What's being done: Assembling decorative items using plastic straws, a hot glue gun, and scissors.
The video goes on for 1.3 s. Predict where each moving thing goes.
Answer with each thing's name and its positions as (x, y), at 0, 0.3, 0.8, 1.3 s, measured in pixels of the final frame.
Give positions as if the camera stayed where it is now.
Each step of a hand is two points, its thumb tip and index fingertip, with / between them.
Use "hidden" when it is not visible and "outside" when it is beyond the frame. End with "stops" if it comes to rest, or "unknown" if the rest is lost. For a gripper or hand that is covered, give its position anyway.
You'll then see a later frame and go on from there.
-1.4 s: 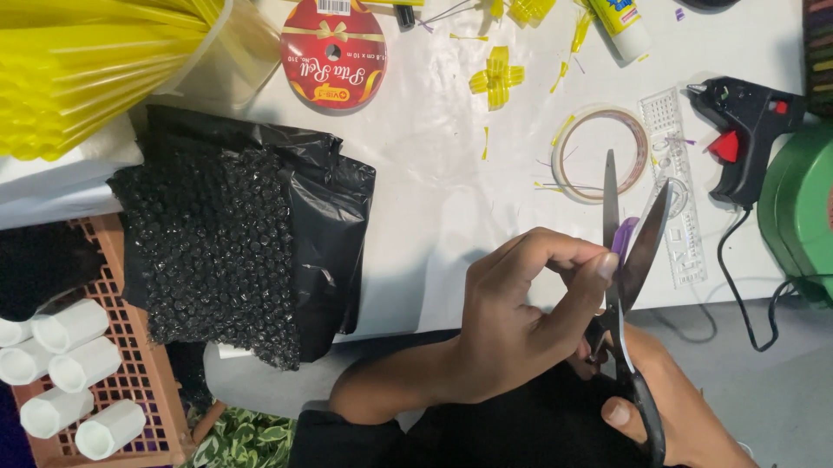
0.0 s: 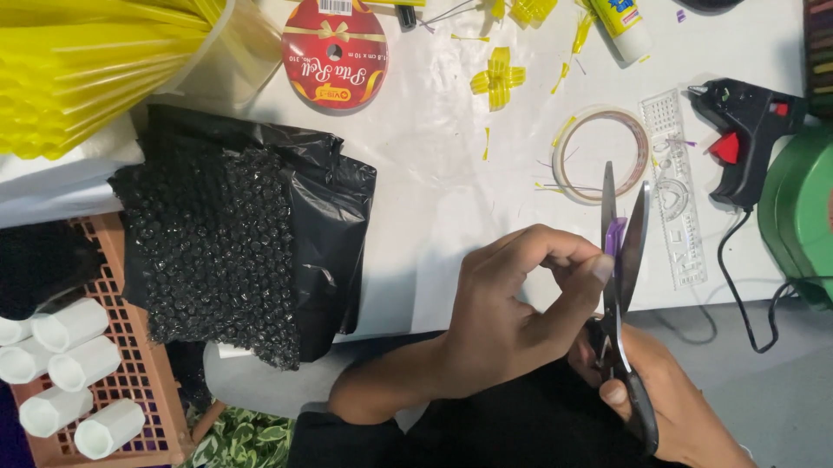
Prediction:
purple straw piece: (613, 242) (599, 246) (606, 256) (607, 260)
left hand: (606, 264)/(590, 269) (588, 246)/(578, 253) (591, 256)/(581, 268) (593, 260)/(581, 270)

